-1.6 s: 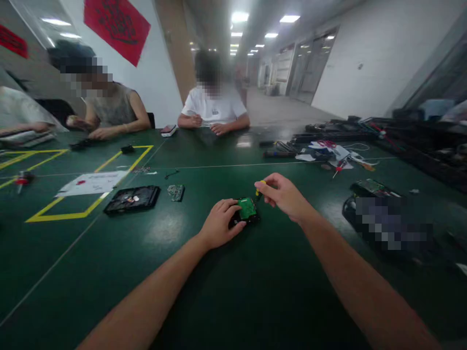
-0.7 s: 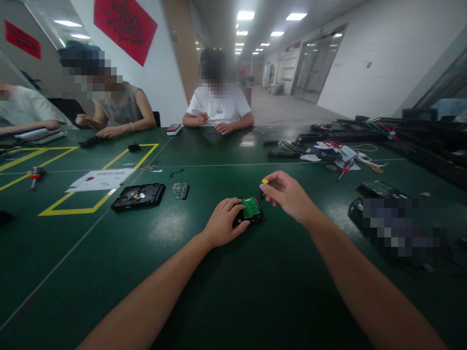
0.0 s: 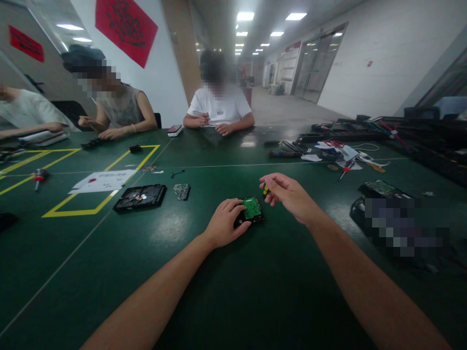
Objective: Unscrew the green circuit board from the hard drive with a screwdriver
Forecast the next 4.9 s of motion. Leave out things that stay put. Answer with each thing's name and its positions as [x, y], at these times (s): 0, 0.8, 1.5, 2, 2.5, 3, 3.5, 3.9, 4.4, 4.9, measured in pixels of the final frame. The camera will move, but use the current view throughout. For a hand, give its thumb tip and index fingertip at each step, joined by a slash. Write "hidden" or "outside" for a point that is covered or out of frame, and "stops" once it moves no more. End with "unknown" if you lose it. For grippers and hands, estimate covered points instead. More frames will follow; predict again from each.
right hand: [264, 180]/[260, 182] [265, 184]/[257, 184] [265, 184]/[258, 182] [259, 188]/[265, 186] [260, 186]/[265, 187] [266, 181]/[263, 179] [262, 186]/[261, 182] [266, 183]/[260, 179] [263, 191]/[261, 180] [263, 194]/[264, 183]

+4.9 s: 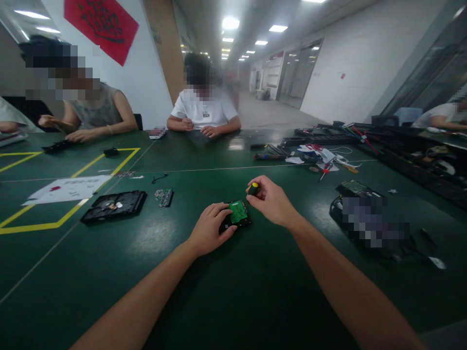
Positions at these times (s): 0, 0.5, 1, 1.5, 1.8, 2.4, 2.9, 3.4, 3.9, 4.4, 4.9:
yellow and black screwdriver: [252, 192] [254, 186] [271, 189] [263, 193] [264, 196] [268, 198] [266, 199] [267, 199] [266, 199] [266, 201] [264, 202]
right hand: [248, 196]/[248, 185] [248, 194]/[249, 183] [270, 190]/[268, 185] [261, 193]/[260, 188] [262, 195]/[262, 195] [266, 196]/[266, 194] [265, 197]/[266, 196] [265, 198]/[266, 198] [265, 198]/[265, 197] [264, 200]/[265, 200] [261, 201]/[261, 198]

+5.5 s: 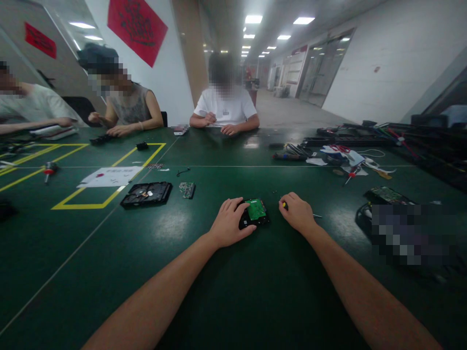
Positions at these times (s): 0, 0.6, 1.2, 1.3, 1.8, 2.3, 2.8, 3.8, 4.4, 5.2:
yellow and black screwdriver: [284, 204] [264, 215] [264, 215] [264, 215] [276, 206] [273, 206] [271, 207] [290, 196] [292, 195] [285, 198]
left hand: [254, 227]/[250, 204] [253, 228]/[255, 207] [254, 228]/[255, 207] [253, 228]/[255, 207] [253, 228]/[255, 207] [254, 228]/[254, 207] [254, 228]/[255, 207] [254, 228]/[255, 206] [254, 228]/[255, 207] [255, 233]/[258, 213]
right hand: [281, 202]/[282, 203] [261, 214]/[261, 213] [260, 213]/[260, 213] [260, 213]/[260, 213] [272, 204]/[271, 198] [273, 211]/[260, 209] [270, 212]/[260, 212] [284, 196]/[289, 185] [289, 200]/[295, 180] [276, 206]/[293, 190]

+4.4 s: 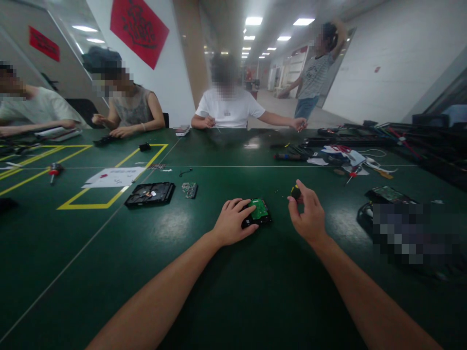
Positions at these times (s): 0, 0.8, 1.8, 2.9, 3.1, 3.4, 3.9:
yellow and black screwdriver: [295, 193] [288, 197] [282, 200] [266, 200] [268, 198] [275, 201] [271, 198]
right hand: [292, 199]/[298, 179] [279, 205]/[295, 189] [275, 206]/[289, 189] [268, 194]/[264, 194] [269, 189]/[270, 192] [267, 191]/[279, 193] [277, 190]/[266, 191]

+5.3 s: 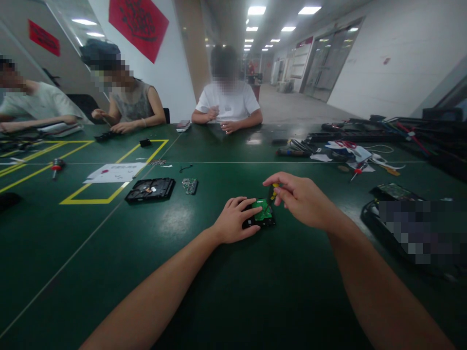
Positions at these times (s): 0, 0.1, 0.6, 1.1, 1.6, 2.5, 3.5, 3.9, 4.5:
right hand: [276, 189]/[266, 186] [275, 190]/[268, 184] [269, 190]/[266, 191] [269, 192]/[272, 191] [271, 192]/[266, 187] [268, 190]/[269, 188] [268, 194]/[276, 190] [269, 191]/[266, 193] [270, 192]/[270, 191]

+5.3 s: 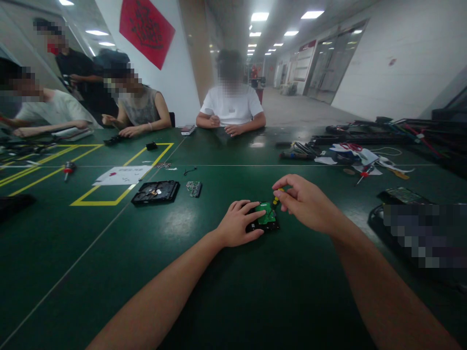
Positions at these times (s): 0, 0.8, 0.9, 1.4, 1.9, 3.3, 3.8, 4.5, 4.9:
yellow and black screwdriver: [277, 199] [276, 197] [276, 201] [274, 197] [275, 194] [276, 192] [277, 189] [273, 189] [277, 187]
left hand: [262, 234]/[268, 212] [262, 233]/[268, 211] [262, 233]/[267, 211] [262, 232]/[266, 210] [262, 230]/[264, 209] [262, 226]/[261, 204] [262, 227]/[259, 201] [269, 227]/[262, 198] [267, 224]/[262, 200]
right hand: [276, 192]/[274, 190] [276, 192]/[272, 189] [274, 192]/[271, 194] [279, 191]/[269, 188] [274, 190]/[270, 185] [274, 186]/[278, 184] [276, 184]/[279, 176] [280, 186]/[274, 181] [275, 183]/[278, 182]

